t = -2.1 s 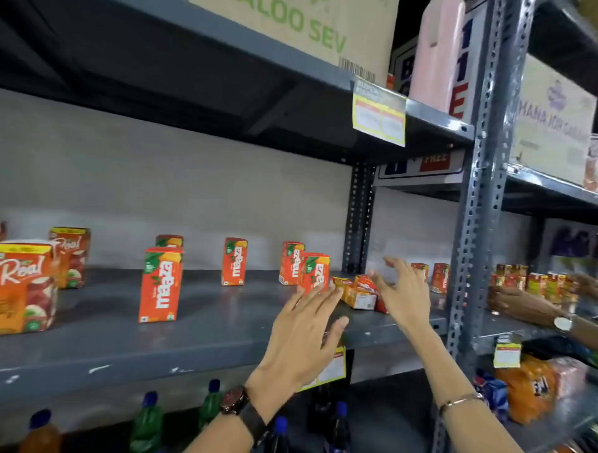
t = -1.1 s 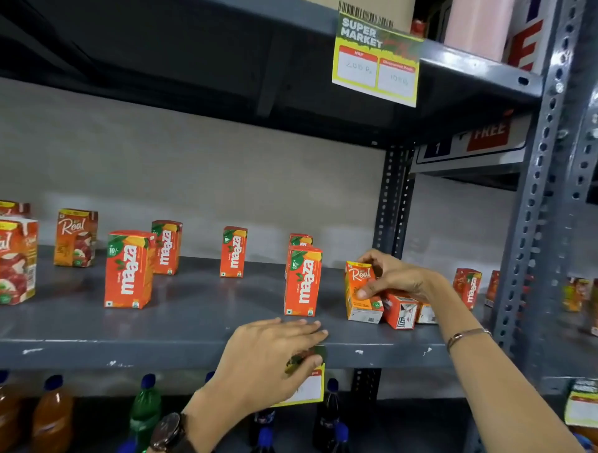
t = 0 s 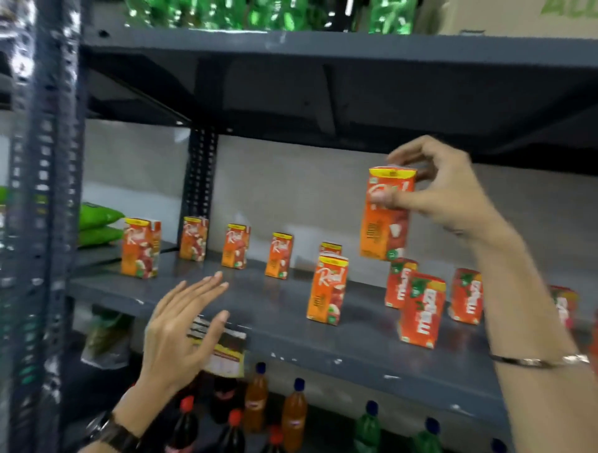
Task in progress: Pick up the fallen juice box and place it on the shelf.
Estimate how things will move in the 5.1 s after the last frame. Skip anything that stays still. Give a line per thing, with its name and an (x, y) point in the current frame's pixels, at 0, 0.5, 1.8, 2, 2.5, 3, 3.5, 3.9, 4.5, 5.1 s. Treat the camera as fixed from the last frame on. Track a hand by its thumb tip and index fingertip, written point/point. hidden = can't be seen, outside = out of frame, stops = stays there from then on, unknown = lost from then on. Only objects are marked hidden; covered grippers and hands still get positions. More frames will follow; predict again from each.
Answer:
orange Real juice box: (387, 213) (210, 255) hidden hidden hidden hidden hidden hidden hidden hidden
left hand: (226, 310)/(227, 283) (171, 312)/(176, 295) outside outside outside outside outside outside outside (542, 413)/(517, 385)
right hand: (370, 198)/(386, 163) (205, 246)/(216, 228) outside outside outside outside outside outside outside outside

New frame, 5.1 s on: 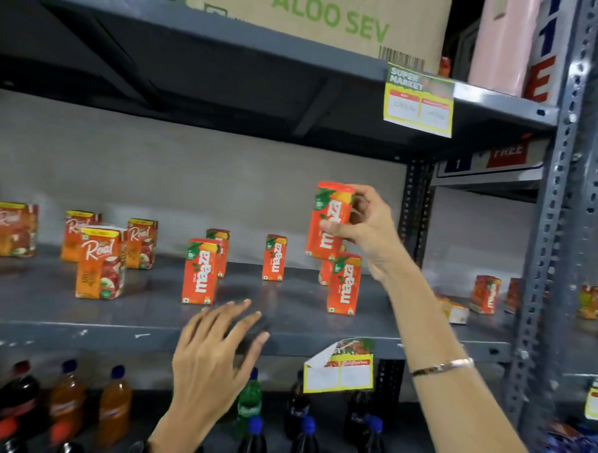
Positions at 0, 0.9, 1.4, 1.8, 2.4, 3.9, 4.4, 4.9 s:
red Maaza juice box: (330, 220) (274, 276) stops
orange Real juice box: (452, 310) (452, 310) (452, 310) (439, 303) (455, 268) outside (6, 250) (5, 254)
left hand: (261, 335)/(255, 318) (256, 337)/(253, 321) (421, 369)/(421, 347) (407, 370)/(406, 345) (398, 366)/(397, 337) outside outside outside
right hand: (319, 229)/(339, 194) (275, 269)/(305, 227) (448, 292)/(457, 287) (437, 307)/(443, 296) (427, 289)/(446, 268) outside/(32, 252) outside/(34, 252) outside/(31, 258)

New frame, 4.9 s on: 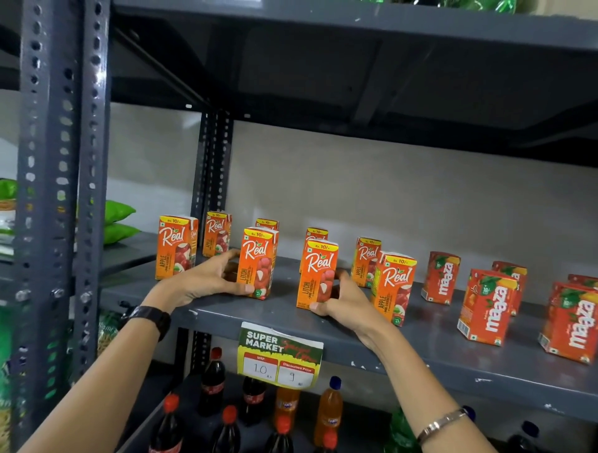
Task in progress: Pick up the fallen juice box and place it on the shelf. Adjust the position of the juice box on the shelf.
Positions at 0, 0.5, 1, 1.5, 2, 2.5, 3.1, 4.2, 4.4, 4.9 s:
left hand: (261, 295)/(255, 255) (259, 297)/(258, 258) (256, 300)/(255, 258) (283, 237)/(263, 204) outside/(592, 310) (595, 353)/(559, 318) (587, 353)/(556, 322) outside outside outside
right hand: (307, 305)/(318, 276) (309, 305)/(321, 276) (309, 306)/(322, 279) (376, 306)/(383, 279) outside (594, 355)/(578, 332) (593, 355)/(577, 330) outside outside outside

